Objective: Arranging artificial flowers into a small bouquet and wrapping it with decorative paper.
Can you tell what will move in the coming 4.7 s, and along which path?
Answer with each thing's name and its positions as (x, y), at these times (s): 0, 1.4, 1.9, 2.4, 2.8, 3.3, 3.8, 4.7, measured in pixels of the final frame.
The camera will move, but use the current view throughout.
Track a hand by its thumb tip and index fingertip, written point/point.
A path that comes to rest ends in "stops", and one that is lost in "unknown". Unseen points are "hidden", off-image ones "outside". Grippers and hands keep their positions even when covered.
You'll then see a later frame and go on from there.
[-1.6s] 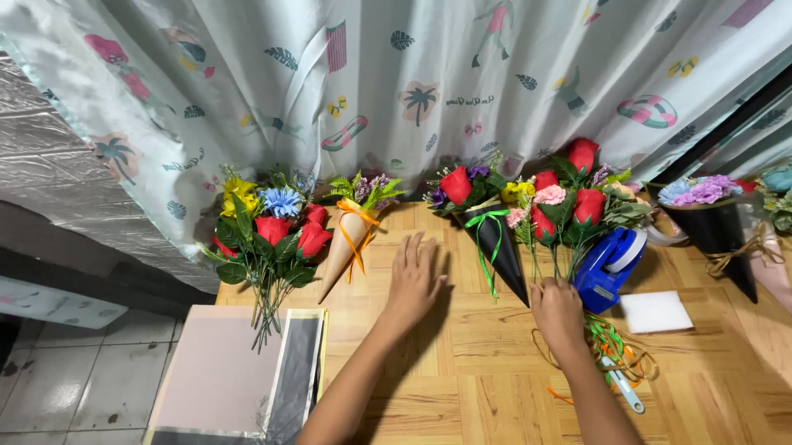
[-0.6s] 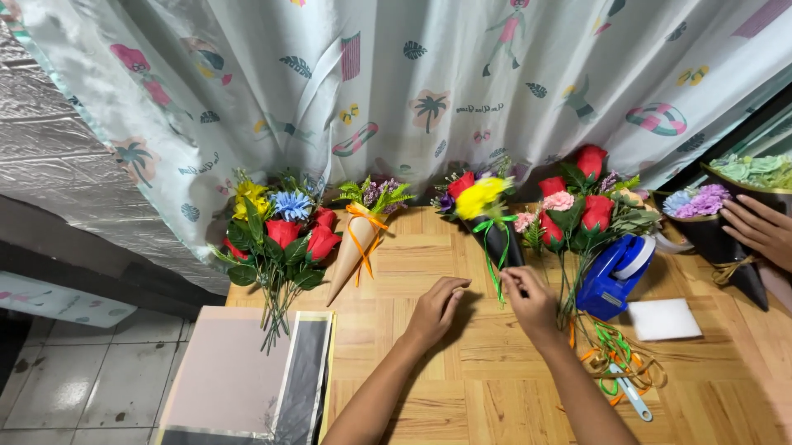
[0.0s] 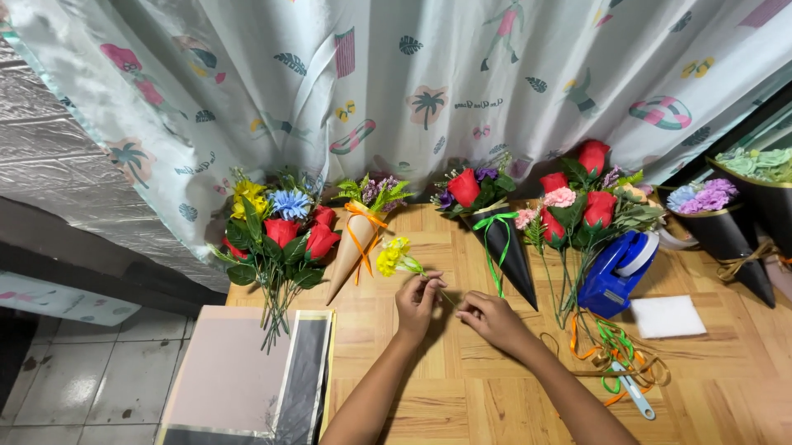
yellow pompom flower stem: (397, 257) (411, 260) (411, 254) (405, 254) (401, 254) (406, 253) (505, 243) (448, 230)
open red rose stem: (281, 232) (281, 232) (281, 232) (281, 232) (278, 231) (299, 222) (406, 243) (417, 239)
left hand: (434, 278)/(441, 277) (432, 278)/(430, 279) (313, 222)/(313, 222) (294, 225)/(273, 224) (290, 230)/(269, 221) (310, 227)/(281, 203) (409, 243)/(393, 224) (429, 242)/(403, 218)
right hand: (460, 316)/(464, 314) (452, 321)/(453, 322) (452, 317)/(453, 319) (453, 316)/(454, 318) (452, 316)/(452, 317) (454, 315)/(453, 317) (469, 295)/(466, 294) (464, 303)/(463, 290)

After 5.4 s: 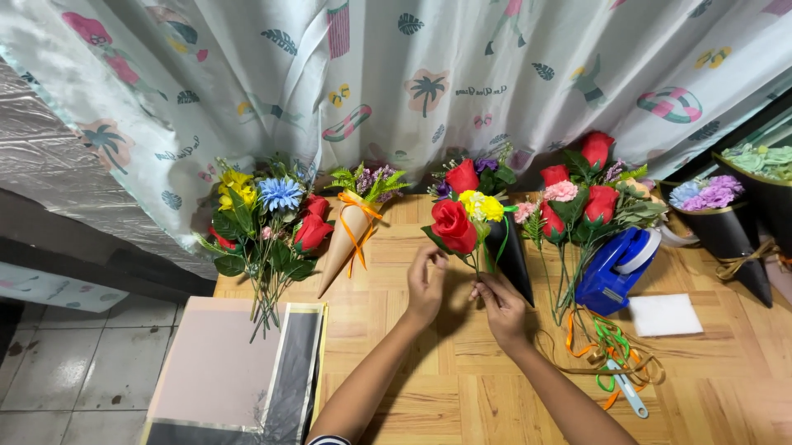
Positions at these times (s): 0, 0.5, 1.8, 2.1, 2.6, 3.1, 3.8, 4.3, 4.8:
yellow pompom flower stem: (481, 208) (480, 236) (482, 250) (486, 248) (509, 241) (485, 246) (482, 246) (489, 247) (529, 275)
open red rose stem: (453, 227) (447, 255) (455, 283) (457, 276) (480, 262) (455, 269) (451, 270) (458, 270) (524, 320)
blue daisy stem: (280, 193) (280, 193) (280, 193) (280, 193) (280, 193) (272, 193) (266, 189) (246, 186) (437, 248)
left hand: (444, 255)/(451, 252) (464, 271)/(466, 292) (473, 289)/(464, 282) (473, 292)/(467, 284) (295, 233)/(291, 227) (280, 239)/(270, 237) (269, 234)/(266, 234) (252, 228)/(250, 227) (411, 237)/(410, 241)
right hand: (481, 284)/(474, 276) (465, 290)/(460, 284) (484, 292)/(476, 284) (481, 295)/(471, 293) (494, 283)/(484, 286) (485, 286)/(475, 283) (482, 287)/(470, 290) (484, 288)/(474, 287) (503, 302)/(506, 293)

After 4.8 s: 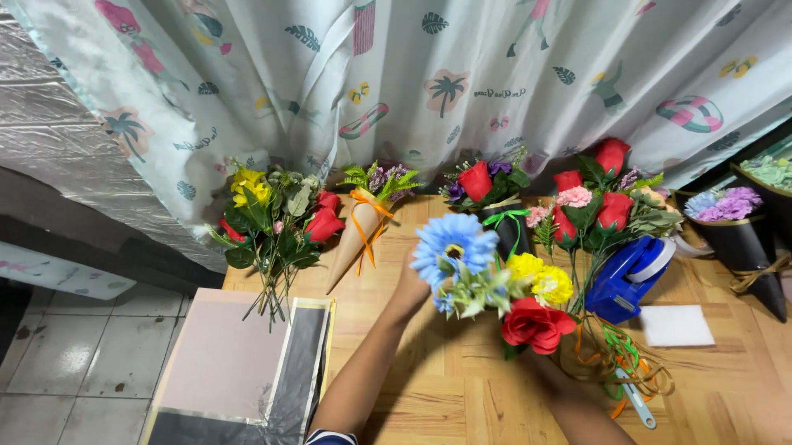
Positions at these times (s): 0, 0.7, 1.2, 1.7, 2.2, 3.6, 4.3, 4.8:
yellow pompom flower stem: (541, 281) (546, 268) (553, 258) (553, 248) (468, 235) (428, 226) (434, 222) (445, 227)
open red rose stem: (536, 326) (511, 295) (521, 284) (536, 286) (539, 240) hidden (488, 205) (503, 217)
blue daisy stem: (453, 250) (506, 243) (482, 260) (506, 253) (498, 264) (463, 224) (462, 226) (472, 235)
left hand: (424, 238)/(423, 242) (504, 292)/(500, 297) (491, 287)/(484, 292) (504, 288)/(504, 284) (490, 288)/(472, 298) (472, 266)/(468, 267) (473, 273)/(469, 271) (471, 280)/(469, 277)
right hand: (513, 307)/(517, 298) (512, 294)/(503, 311) (509, 299)/(502, 293) (506, 301)/(495, 292) (492, 298)/(485, 313) (470, 299)/(462, 286) (461, 303)/(457, 298) (463, 305)/(466, 296)

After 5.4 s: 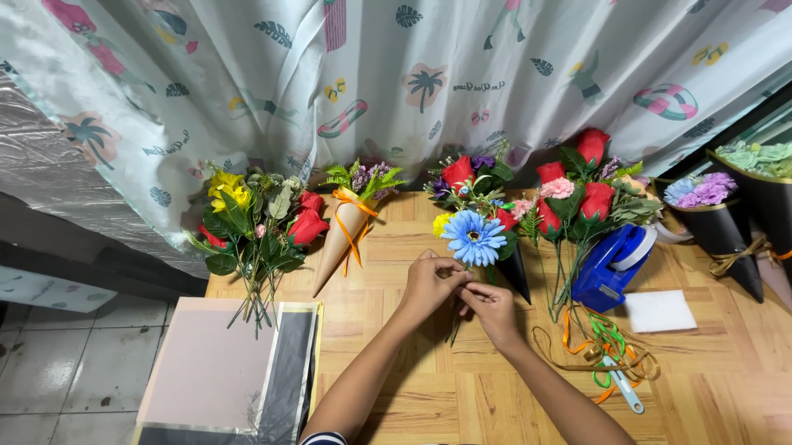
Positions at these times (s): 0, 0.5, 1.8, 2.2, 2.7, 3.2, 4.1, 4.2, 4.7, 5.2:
yellow pompom flower stem: (444, 225) (445, 225) (456, 217) (458, 218) (478, 260) (474, 266) (456, 254) (448, 237) (439, 244) (447, 248)
open red rose stem: (504, 220) (504, 217) (517, 211) (519, 210) (517, 236) (520, 238) (524, 238) (528, 232) (504, 219) (507, 219)
blue daisy stem: (474, 236) (475, 234) (487, 232) (492, 236) (514, 290) (509, 295) (493, 279) (485, 263) (479, 259) (488, 264)
yellow lily stem: (229, 190) (229, 190) (230, 184) (228, 156) (449, 193) (488, 215) (492, 202) (520, 199) (538, 213) (551, 242)
left hand: (467, 279)/(463, 273) (470, 277)/(465, 272) (253, 242)/(245, 244) (270, 222)/(261, 221) (437, 253)/(431, 246) (468, 278)/(464, 270) (471, 285)/(470, 291) (463, 283)/(467, 287) (471, 277)/(470, 288) (477, 282)/(467, 301)
right hand: (460, 293)/(460, 287) (465, 291)/(462, 283) (466, 285)/(461, 281) (467, 287)/(462, 283) (454, 292)/(461, 287) (464, 302)/(474, 285) (480, 293)/(481, 287) (481, 291)/(481, 287) (494, 287)/(502, 272) (488, 291)/(498, 281)

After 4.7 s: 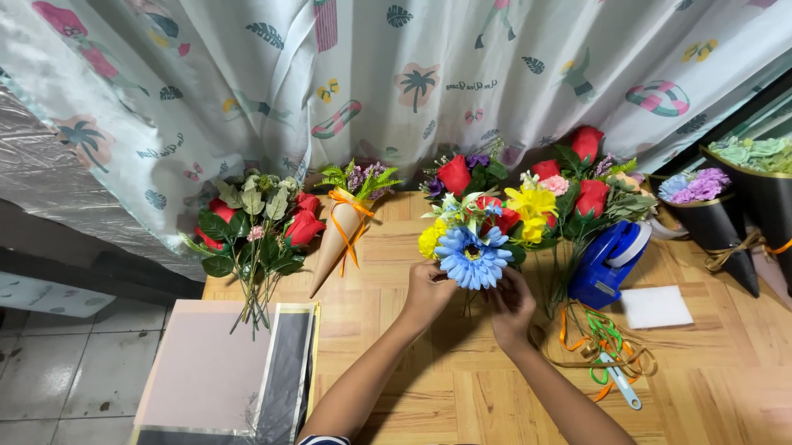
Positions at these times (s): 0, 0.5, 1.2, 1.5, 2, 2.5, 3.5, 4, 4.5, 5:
yellow pompom flower stem: (433, 241) (441, 245) (445, 247) (442, 245) (439, 241) (431, 236) (433, 242) (425, 269) (429, 248) hidden
open red rose stem: (497, 215) (501, 215) (503, 215) (500, 217) (494, 213) hidden hidden (459, 216) (462, 206) hidden
blue daisy stem: (474, 256) (482, 260) (486, 262) (477, 260) (477, 251) (469, 240) (466, 240) (467, 274) (466, 255) (418, 223)
yellow lily stem: (531, 209) (544, 238) (539, 231) (530, 241) (525, 222) (506, 203) (491, 203) (504, 242) (509, 220) (445, 195)
left hand: (465, 274)/(465, 284) (472, 278)/(462, 297) (467, 281)/(468, 282) (468, 277)/(465, 291) (468, 278)/(467, 286) (485, 282)/(479, 278) (467, 275)/(468, 271) (450, 275)/(449, 280) (437, 255)/(430, 271) (453, 269)/(451, 263)
right hand: (489, 283)/(496, 268) (484, 287)/(493, 278) (482, 288)/(487, 281) (482, 287)/(483, 283) (466, 283)/(460, 283) (462, 287)/(457, 292) (459, 293)/(454, 284) (467, 299)/(463, 285) (470, 291)/(466, 282) (467, 282)/(460, 275)

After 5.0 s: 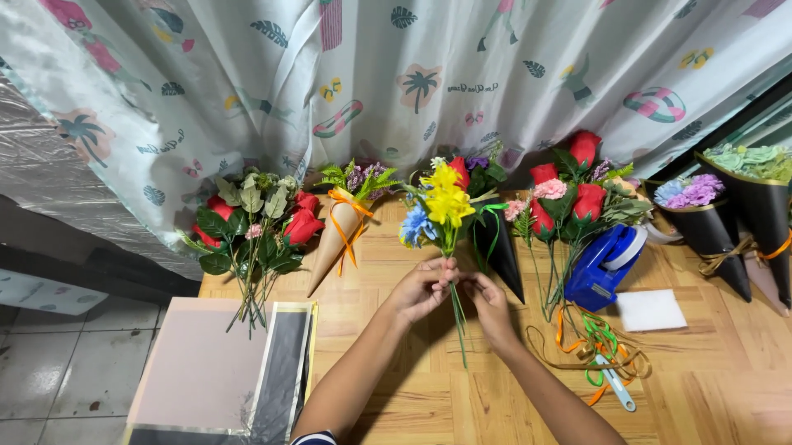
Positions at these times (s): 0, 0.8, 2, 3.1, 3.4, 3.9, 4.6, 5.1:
yellow pompom flower stem: hidden hidden (425, 237) (406, 223) (420, 226) (425, 232) stops
blue daisy stem: (418, 224) (411, 223) (454, 228) (433, 212) (447, 219) (450, 227) (447, 223) (453, 227)
yellow lily stem: (445, 197) (437, 193) (462, 189) (445, 176) (461, 184) (462, 199) stops
left hand: (452, 271)/(451, 264) (452, 262)/(451, 259) (464, 258)/(461, 269) (446, 251)/(449, 252) (454, 259)/(459, 259) (451, 267)/(451, 261) (449, 264)/(452, 259) (454, 269)/(458, 271)
right hand: (465, 283)/(458, 276) (470, 284)/(463, 274) (461, 283)/(452, 293) (451, 296)/(451, 285) (455, 294)/(455, 286) (453, 300)/(450, 296) (478, 278)/(471, 273) (585, 229)/(580, 222)

